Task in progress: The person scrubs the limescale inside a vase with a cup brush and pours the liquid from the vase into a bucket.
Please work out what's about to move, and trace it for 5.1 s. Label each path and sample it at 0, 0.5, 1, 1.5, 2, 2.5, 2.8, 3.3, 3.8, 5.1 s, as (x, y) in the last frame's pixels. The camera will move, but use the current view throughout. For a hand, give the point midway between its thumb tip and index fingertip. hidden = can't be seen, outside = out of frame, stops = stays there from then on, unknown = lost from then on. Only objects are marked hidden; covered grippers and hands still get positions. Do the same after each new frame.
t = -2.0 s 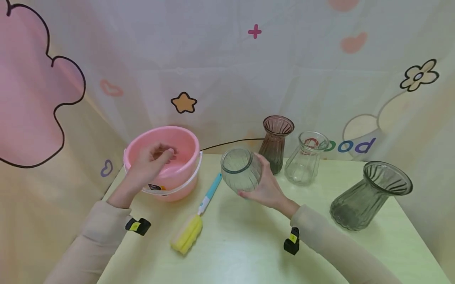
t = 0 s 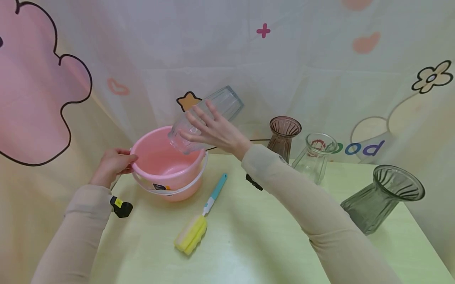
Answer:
clear ribbed oval glass vase: (205, 120) (207, 122) (221, 116) (238, 138) (241, 151) stops
left hand: (143, 154) (144, 154) (146, 142) (223, 153) (239, 159) (239, 161) (238, 160) (236, 161) (234, 163) (256, 185)
right hand: (204, 135) (203, 127) (227, 121) (243, 135) (247, 148) (248, 151) (247, 150) (245, 151) (258, 152) (278, 136)

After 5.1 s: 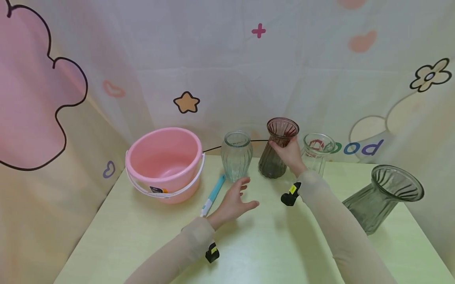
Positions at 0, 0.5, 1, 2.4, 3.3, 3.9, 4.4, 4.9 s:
red and grey flared glass vase: (277, 148) (274, 161) (267, 183) (252, 197) stops
yellow sponge cup brush with blue handle: (207, 207) (207, 207) (207, 207) (207, 207) (201, 236) (196, 218) (199, 206) (207, 157)
left hand: (254, 186) (258, 177) (263, 181) (234, 189) (221, 179) (223, 176) (217, 158) (202, 108)
right hand: (276, 137) (271, 152) (265, 172) (251, 187) stops

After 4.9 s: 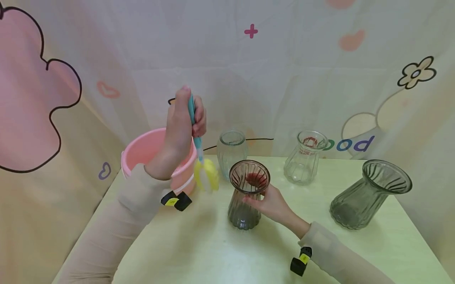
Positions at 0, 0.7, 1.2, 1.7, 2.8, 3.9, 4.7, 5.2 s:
yellow sponge cup brush with blue handle: (200, 150) (239, 142) (245, 156) (247, 185) (244, 165) (245, 189) (246, 189) (243, 167)
left hand: (196, 106) (232, 91) (247, 113) (253, 146) (249, 124) (251, 153) (253, 149) (247, 124)

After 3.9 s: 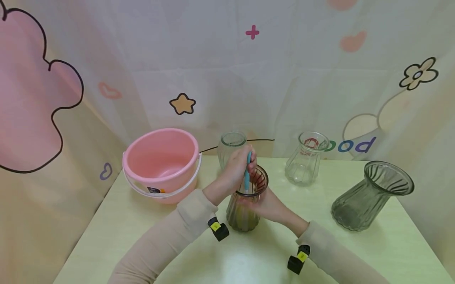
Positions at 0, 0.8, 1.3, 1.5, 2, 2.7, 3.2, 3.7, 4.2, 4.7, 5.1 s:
yellow sponge cup brush with blue handle: (246, 190) (247, 190) (244, 168) (244, 165) (243, 171) (246, 191) (243, 172) (241, 170) (245, 190) stops
left hand: (252, 154) (254, 150) (248, 125) (247, 122) (245, 131) (251, 154) (245, 132) (243, 131) (247, 153) stops

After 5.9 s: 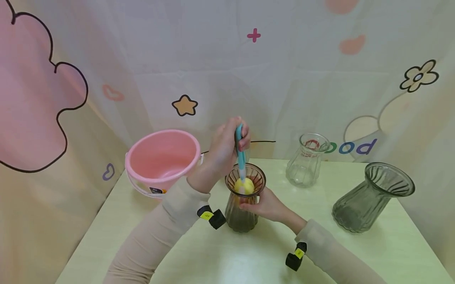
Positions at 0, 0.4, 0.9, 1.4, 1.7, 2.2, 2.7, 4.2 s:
yellow sponge cup brush with blue handle: (242, 170) (244, 182) (248, 191) (245, 179) (243, 169) (244, 186) stops
left hand: (243, 129) (245, 143) (251, 155) (248, 140) (244, 130) (247, 149) (250, 156) (250, 151)

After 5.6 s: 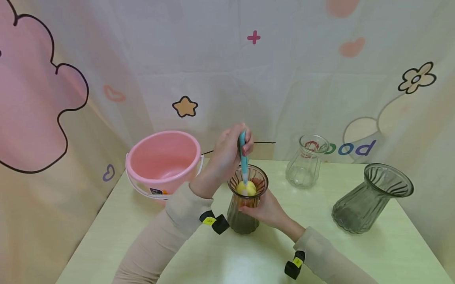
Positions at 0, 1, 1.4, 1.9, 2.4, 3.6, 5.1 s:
yellow sponge cup brush with blue handle: (245, 174) (247, 193) (248, 193) (244, 173) (247, 187) (244, 175) (247, 194)
left hand: (246, 135) (252, 159) (254, 157) (245, 133) (249, 149) (246, 136) (250, 157)

